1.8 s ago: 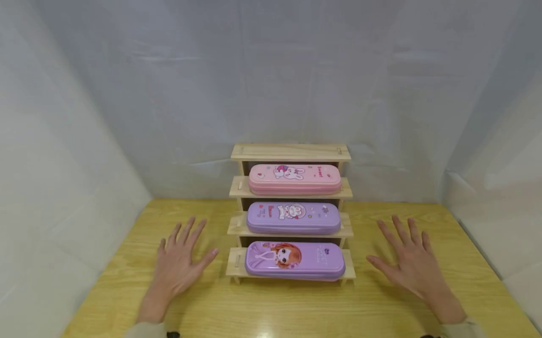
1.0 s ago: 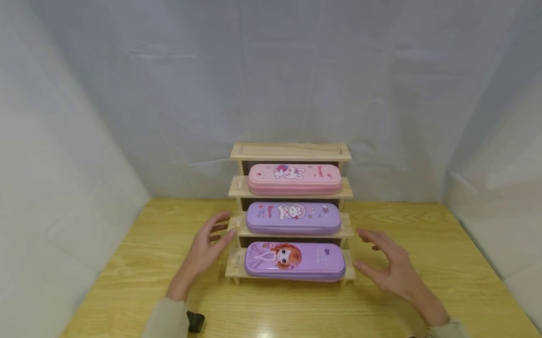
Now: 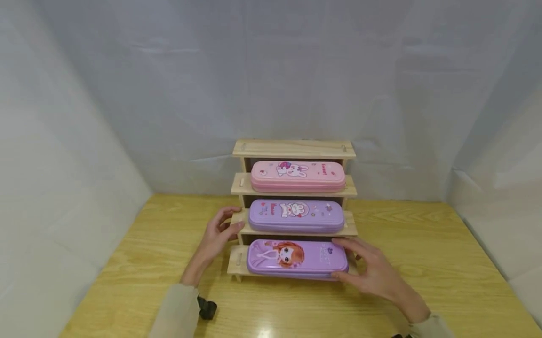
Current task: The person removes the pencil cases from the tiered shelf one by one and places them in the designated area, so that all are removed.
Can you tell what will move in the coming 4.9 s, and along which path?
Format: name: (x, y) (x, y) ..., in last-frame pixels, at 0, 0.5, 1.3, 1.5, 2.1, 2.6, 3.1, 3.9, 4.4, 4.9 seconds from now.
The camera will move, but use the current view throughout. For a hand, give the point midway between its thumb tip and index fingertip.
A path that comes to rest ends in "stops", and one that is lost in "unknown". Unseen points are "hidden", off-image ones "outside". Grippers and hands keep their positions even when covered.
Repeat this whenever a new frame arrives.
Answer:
purple pencil case with girl picture: (297, 257) (297, 259) (309, 263) (316, 264) (335, 264) (347, 263) (364, 260) (381, 261) (407, 265) (412, 249)
right hand: (324, 256) (321, 257) (330, 262) (337, 264) (354, 263) (366, 262) (382, 260) (401, 263) (427, 269) (431, 264)

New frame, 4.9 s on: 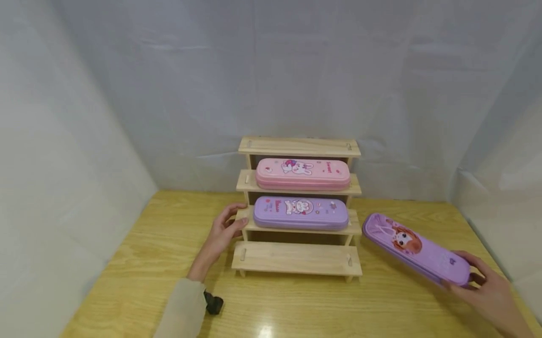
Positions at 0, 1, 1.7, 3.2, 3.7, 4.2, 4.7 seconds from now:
purple pencil case with girl picture: (415, 248) (399, 230) (388, 229) (383, 223) stops
right hand: (434, 263) (403, 246) (387, 250) (366, 229) (346, 221) (332, 217) (325, 213)

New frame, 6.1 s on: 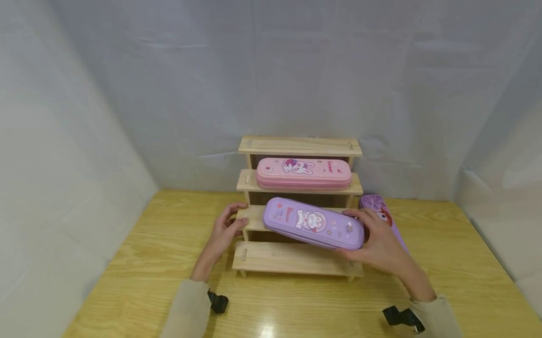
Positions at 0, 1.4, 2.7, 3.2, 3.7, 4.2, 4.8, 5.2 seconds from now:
purple pencil case with bunny picture: (314, 223) (336, 233) (372, 231) (386, 231) (398, 233) (415, 231) (422, 230) (433, 228)
right hand: (331, 230) (352, 241) (386, 246) (400, 248) (414, 253) (429, 253) (433, 247) (441, 244)

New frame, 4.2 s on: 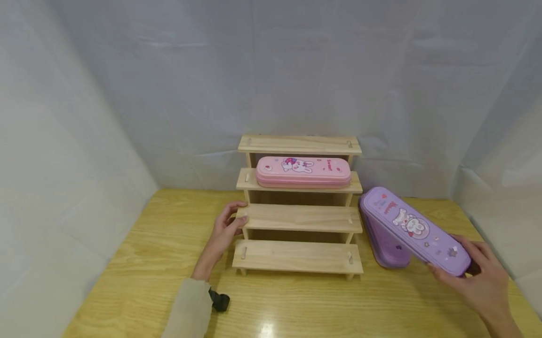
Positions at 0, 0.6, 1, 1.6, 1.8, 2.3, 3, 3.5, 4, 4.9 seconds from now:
purple pencil case with bunny picture: (414, 229) (421, 228) (432, 226) (432, 229) (430, 229) (423, 227) stops
right hand: (429, 251) (432, 245) (440, 241) (441, 244) (441, 247) (427, 248) (418, 248) (418, 248) (398, 217) (343, 182)

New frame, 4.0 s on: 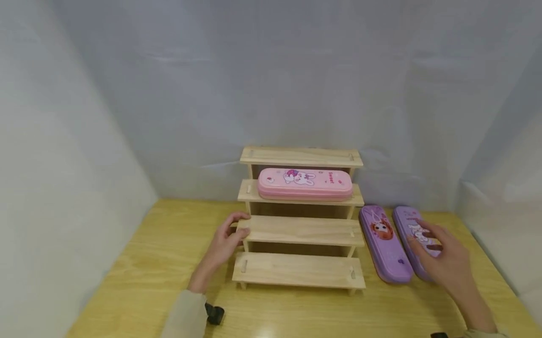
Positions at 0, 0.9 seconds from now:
right hand: (401, 229) (345, 193)

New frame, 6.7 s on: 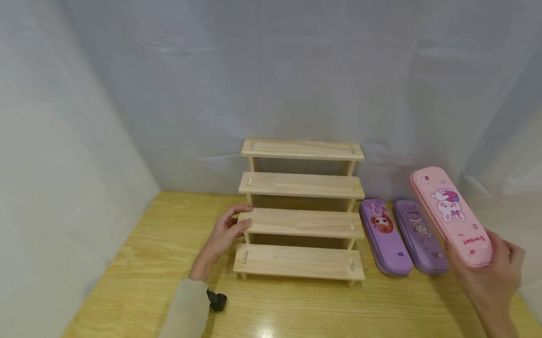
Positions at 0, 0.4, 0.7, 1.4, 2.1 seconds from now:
pink pencil case with bunny picture: (451, 215) (466, 220) (467, 222) (463, 229) (463, 235)
right hand: (453, 237) (465, 243) (467, 246) (467, 248) (469, 255)

